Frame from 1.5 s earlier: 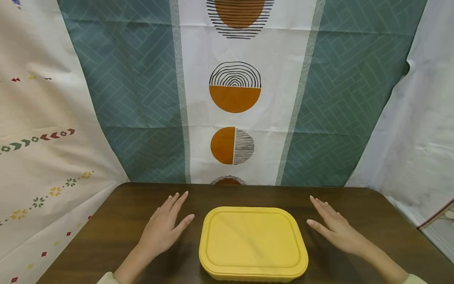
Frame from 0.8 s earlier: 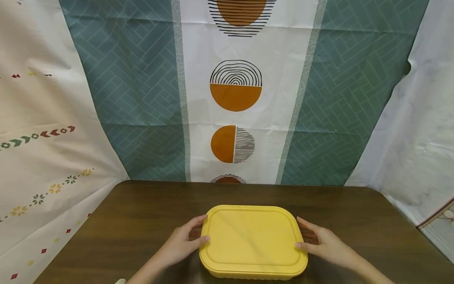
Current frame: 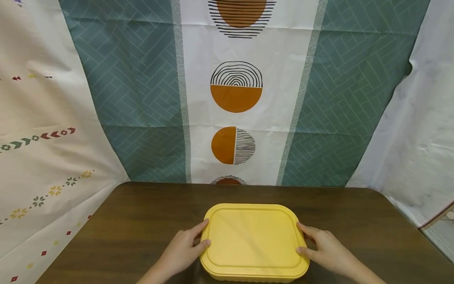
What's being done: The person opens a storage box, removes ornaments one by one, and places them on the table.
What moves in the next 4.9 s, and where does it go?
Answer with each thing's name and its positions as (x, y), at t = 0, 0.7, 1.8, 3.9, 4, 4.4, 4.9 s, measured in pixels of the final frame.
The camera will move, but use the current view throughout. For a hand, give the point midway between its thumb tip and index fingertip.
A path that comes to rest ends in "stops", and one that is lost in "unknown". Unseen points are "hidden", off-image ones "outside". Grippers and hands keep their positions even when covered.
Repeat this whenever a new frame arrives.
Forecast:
yellow plastic lid: (255, 238) (245, 232) (138, 242) (143, 245) stops
left hand: (209, 230) (197, 228) (97, 236) (106, 239) (105, 240) (106, 234) (140, 224)
right hand: (294, 237) (288, 229) (188, 236) (172, 258) (171, 260) (171, 263) (223, 240)

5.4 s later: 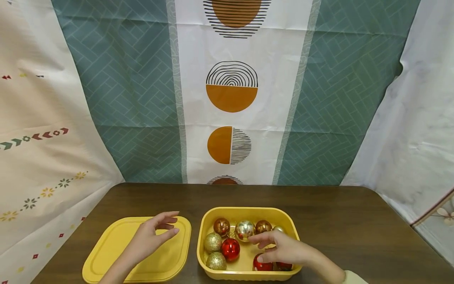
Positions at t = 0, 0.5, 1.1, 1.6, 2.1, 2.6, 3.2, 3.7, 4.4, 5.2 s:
red ornament with white dots: (262, 263) (262, 263) (263, 259) (271, 212) (280, 190) (276, 196) (269, 201) stops
left hand: (177, 223) (205, 231) stops
right hand: (250, 250) (258, 262) (258, 259) (268, 211) (278, 187) (274, 193) (268, 200) (268, 199) (275, 193) (251, 220)

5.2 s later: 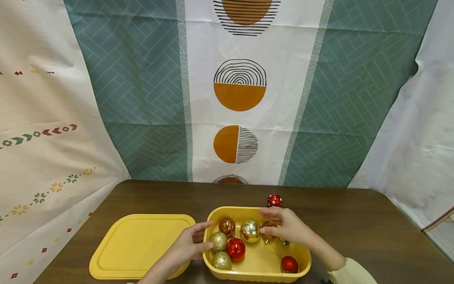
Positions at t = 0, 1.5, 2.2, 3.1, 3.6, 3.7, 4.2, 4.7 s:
shiny pale gold ornament: (250, 231) (249, 226) (267, 204) (293, 190) (294, 196) (294, 197) (293, 201) (293, 202)
right hand: (258, 221) (246, 226) (268, 205) (296, 190) (297, 194) (297, 196) (294, 200) (295, 200)

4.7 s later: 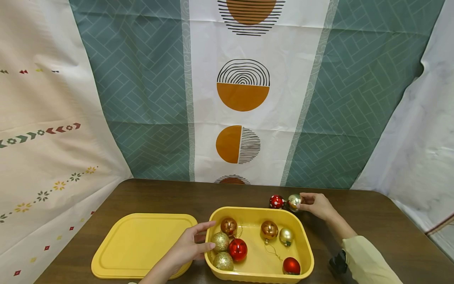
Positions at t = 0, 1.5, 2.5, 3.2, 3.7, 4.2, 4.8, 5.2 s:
shiny copper ornament: (269, 230) (269, 230) (269, 230) (269, 228) (271, 223) (282, 205) (304, 195) (311, 197)
right hand: (297, 201) (287, 200) (265, 226) (266, 227) (268, 223) (283, 205) (306, 193) (313, 196)

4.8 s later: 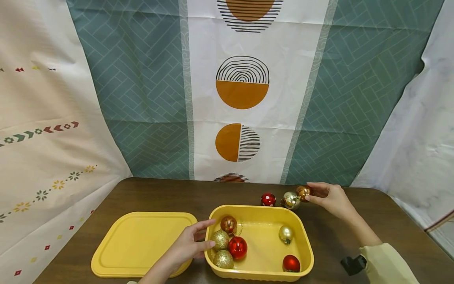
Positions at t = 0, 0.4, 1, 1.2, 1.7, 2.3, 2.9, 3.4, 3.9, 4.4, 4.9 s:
shiny copper ornament: (304, 193) (311, 196) (309, 202) (307, 203) (306, 204) (306, 204) (306, 209) stops
right hand: (305, 191) (312, 194) (309, 200) (308, 201) (307, 202) (307, 201) (309, 201) (299, 204) (269, 222) (242, 241) (234, 245)

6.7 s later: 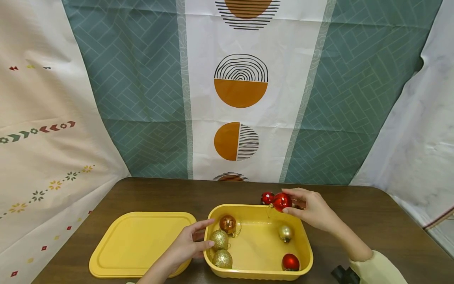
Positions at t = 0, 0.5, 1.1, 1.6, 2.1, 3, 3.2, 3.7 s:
shiny red ornament: (282, 202) (308, 192) (323, 196) (321, 203) stops
right hand: (281, 201) (308, 191) (324, 196) (322, 203) (320, 205) (319, 205) (319, 204) (320, 197)

